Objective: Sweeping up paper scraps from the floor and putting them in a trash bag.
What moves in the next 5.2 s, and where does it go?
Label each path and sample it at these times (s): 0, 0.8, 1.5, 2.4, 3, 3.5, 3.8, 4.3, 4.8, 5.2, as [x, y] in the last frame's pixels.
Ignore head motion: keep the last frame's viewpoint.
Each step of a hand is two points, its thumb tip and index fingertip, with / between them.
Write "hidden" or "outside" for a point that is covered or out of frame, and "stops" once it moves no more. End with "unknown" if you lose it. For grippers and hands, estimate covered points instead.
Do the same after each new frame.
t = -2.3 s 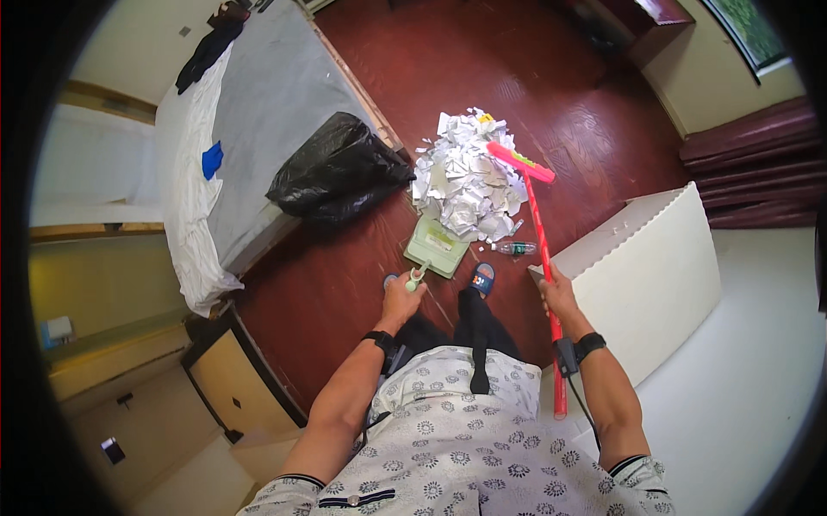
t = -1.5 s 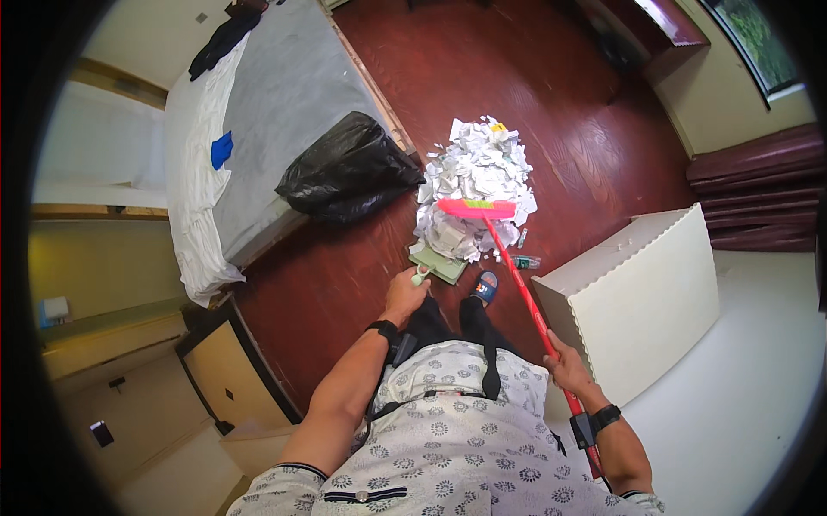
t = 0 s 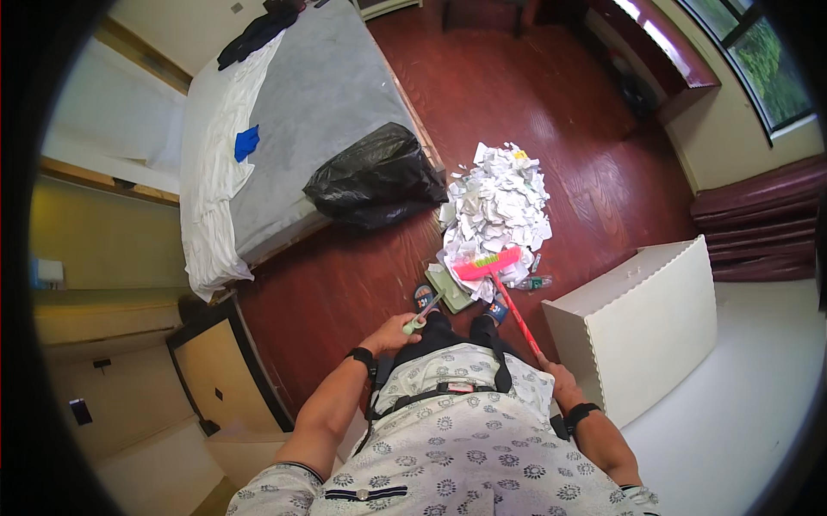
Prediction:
red broom with pink head: [509, 304] [573, 356] [575, 379] [557, 360] stops
green long-handled dustpan: [451, 288] [455, 282] [487, 279] [557, 272] [453, 254] [383, 240] [373, 193] [345, 156] [323, 134] [327, 133]
left hand: [419, 338]/[422, 322] [409, 334]/[410, 319] [414, 354]/[417, 339] [483, 351]/[477, 318] [532, 409]/[555, 314] [439, 430]/[531, 352] [376, 262]/[394, 236] [327, 201]/[329, 199] [397, 202]/[414, 179] [418, 212]/[421, 207]
right hand: [535, 377]/[541, 352] [623, 413]/[611, 396] [622, 402]/[617, 398] [552, 343]/[553, 317] [520, 293]/[525, 271] [561, 330]/[532, 305] [635, 300]/[593, 277] [638, 194]/[569, 197] [457, 67]/[417, 111] [602, 261]/[532, 234]

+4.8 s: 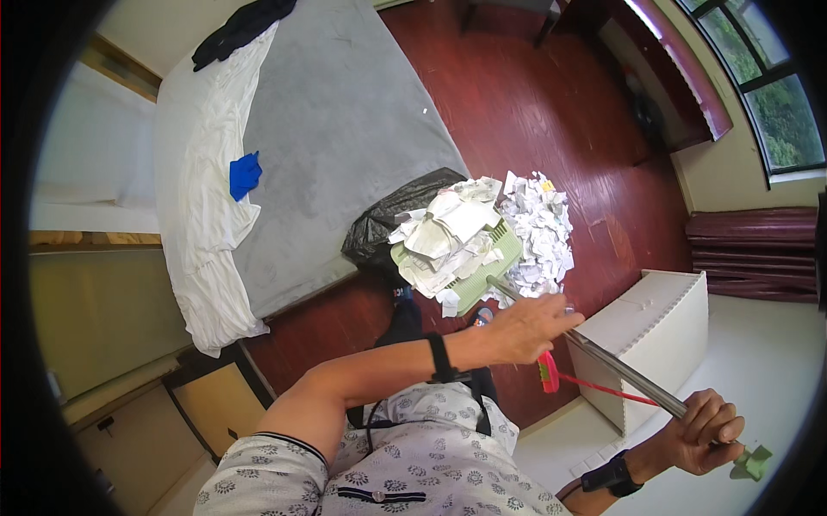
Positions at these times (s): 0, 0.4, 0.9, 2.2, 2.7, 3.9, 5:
green long-handled dustpan: [463, 261] [484, 274] [494, 266] [444, 237] [439, 233] [438, 223] [436, 262]
black trash bag: [388, 226] [388, 226] [388, 226] [388, 236] [400, 232] [442, 207] [398, 255]
left hand: [551, 341]/[570, 320] [573, 353]/[580, 351] [577, 343]/[583, 340] [398, 277]/[400, 274] [373, 230]/[363, 212] [406, 241]/[407, 236] [432, 262]/[437, 255]
right hand: [739, 447]/[718, 439] [729, 469]/[717, 459] [650, 370]/[625, 381] [628, 255]/[610, 282] [601, 241]/[587, 269] [538, 235]/[532, 263] [488, 241]/[490, 272]

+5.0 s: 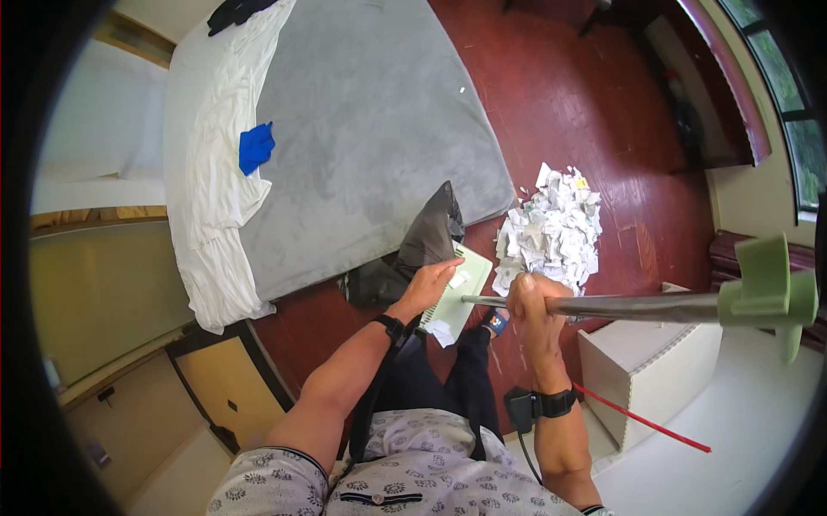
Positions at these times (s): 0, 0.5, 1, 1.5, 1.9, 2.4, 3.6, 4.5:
green long-handled dustpan: [457, 293] [599, 382] [657, 432] [654, 416] [667, 410] [645, 418] [640, 423] [585, 404]
black trash bag: [416, 248] [457, 266] [531, 278] [525, 319] [509, 304] [472, 302] [493, 257] [433, 253]
left hand: [452, 268]/[459, 259] [571, 325]/[580, 317] [648, 353]/[643, 357] [645, 325]/[639, 324] [615, 298]/[601, 303] [600, 295]/[599, 287] [478, 206]/[481, 202] [359, 240]/[339, 225]
right hand: [523, 278]/[519, 310] [668, 352]/[645, 381] [697, 384]/[679, 394] [714, 334]/[691, 343] [705, 306]/[681, 315] [745, 277]/[710, 316] [724, 395]/[700, 425] [692, 440]/[670, 459]

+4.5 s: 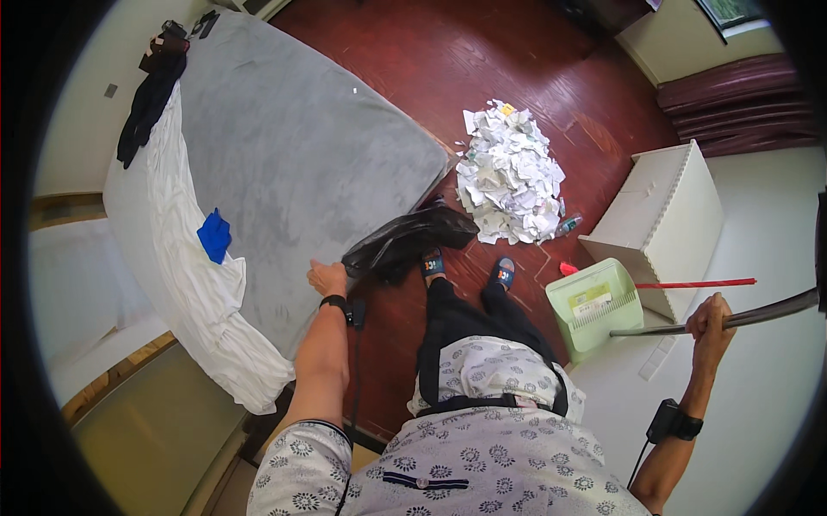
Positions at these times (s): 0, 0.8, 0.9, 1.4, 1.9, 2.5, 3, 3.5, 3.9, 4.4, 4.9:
red broom with pink head: [653, 285] [653, 285] [653, 285] [653, 285] [650, 281] [610, 320] [609, 301] [591, 275] [572, 276] [614, 260] [601, 262]
green long-handled dustpan: [594, 307] [561, 278] [595, 300] [635, 330] [606, 315] [577, 308] [557, 302] [546, 294] [538, 292] [557, 287] [606, 261]
pile of white paper scraps: [509, 174] [509, 174] [509, 174] [509, 174] [509, 174] [509, 174] [509, 174] [509, 174] [509, 174] [509, 174] [585, 191]
left hand: [334, 266]/[312, 263] [642, 367]/[654, 309] [650, 371]/[650, 317] [622, 349]/[613, 338] [593, 347]/[584, 339] [566, 329]/[557, 323] [554, 315]/[541, 305] [559, 316]/[545, 303] [557, 312]/[545, 299] [576, 303]/[563, 293] [608, 286]/[600, 274]
right hand: [719, 294]/[707, 322] [598, 288]/[591, 294] [591, 321]/[587, 325] [603, 325]/[603, 313] [710, 288]/[711, 280] [644, 379]/[647, 380] [630, 374]/[632, 354] [603, 313]/[602, 308] [597, 336]/[600, 314] [639, 321]/[642, 298] [635, 299]/[633, 282]

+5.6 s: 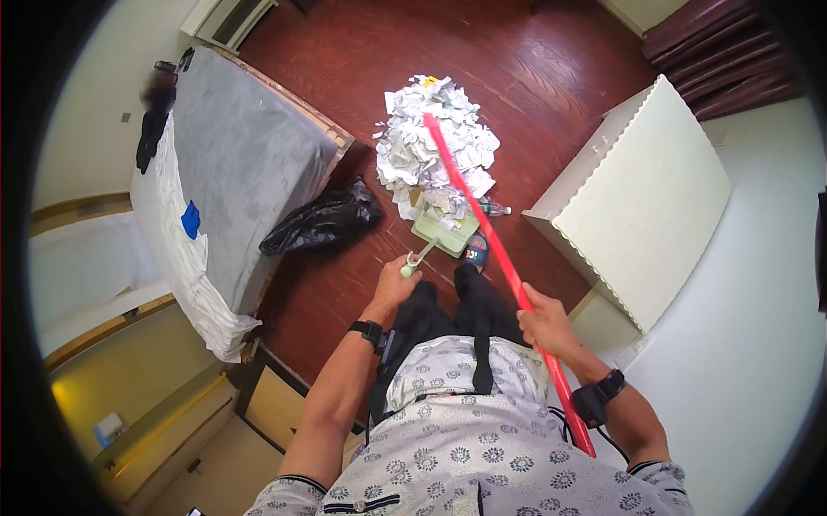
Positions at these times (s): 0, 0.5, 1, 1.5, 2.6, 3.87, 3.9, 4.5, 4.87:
red broom with pink head: [483, 222] [519, 237] [472, 240] [501, 241] [487, 221] [492, 258] [492, 258] [481, 230] [479, 269]
green long-handled dustpan: [446, 227] [423, 235] [412, 242] [410, 248] [409, 237] [398, 245] [398, 244] [401, 239] [398, 247]
clear plastic bottle with green label: [492, 208] [492, 208] [438, 229] [382, 242] [382, 242] hidden hidden hidden hidden
left hand: [421, 272]/[417, 259] [423, 279]/[421, 265] [411, 284]/[409, 269] [407, 287]/[406, 273] [411, 270]/[408, 258] [416, 282]/[413, 268] [416, 283]/[414, 268] [416, 285]/[413, 272] [409, 296]/[406, 281]
right hand: [519, 315]/[521, 284] [515, 297]/[520, 281] [483, 327]/[492, 297] [501, 327]/[512, 299] [493, 278]/[493, 266] [533, 331]/[524, 304] [533, 332]/[523, 304] [511, 305]/[505, 276] [517, 339]/[507, 310]

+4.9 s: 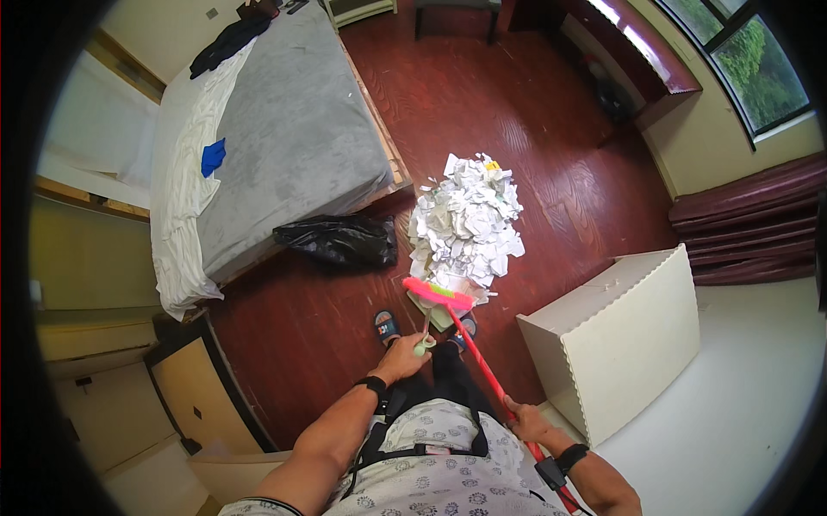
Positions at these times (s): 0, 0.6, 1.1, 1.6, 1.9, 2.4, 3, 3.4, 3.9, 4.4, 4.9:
red broom with pink head: [473, 351] [483, 342] [523, 329] [575, 304] [570, 308] [575, 304] stops
green long-handled dustpan: [438, 307] [440, 304] [452, 308] [463, 310] [471, 316] [472, 311] [395, 255] [350, 234] [336, 242] stops
left hand: [429, 355]/[431, 340] [435, 352]/[434, 336] [421, 350]/[421, 336] [403, 371]/[405, 357] [411, 379]/[408, 364] [478, 374]/[463, 336] [367, 298]/[378, 289] [311, 257]/[308, 249] [321, 264]/[320, 258] [315, 255]/[315, 251] [322, 267]/[322, 261]
right hand: [509, 422]/[507, 395] [513, 410]/[514, 384] [562, 406]/[563, 380] [637, 349]/[635, 346] [625, 352]/[626, 340] [467, 356]/[474, 308] [441, 314]/[441, 310] [394, 293]/[395, 295] [366, 284]/[373, 287] [347, 268]/[361, 279] [353, 271]/[364, 280]

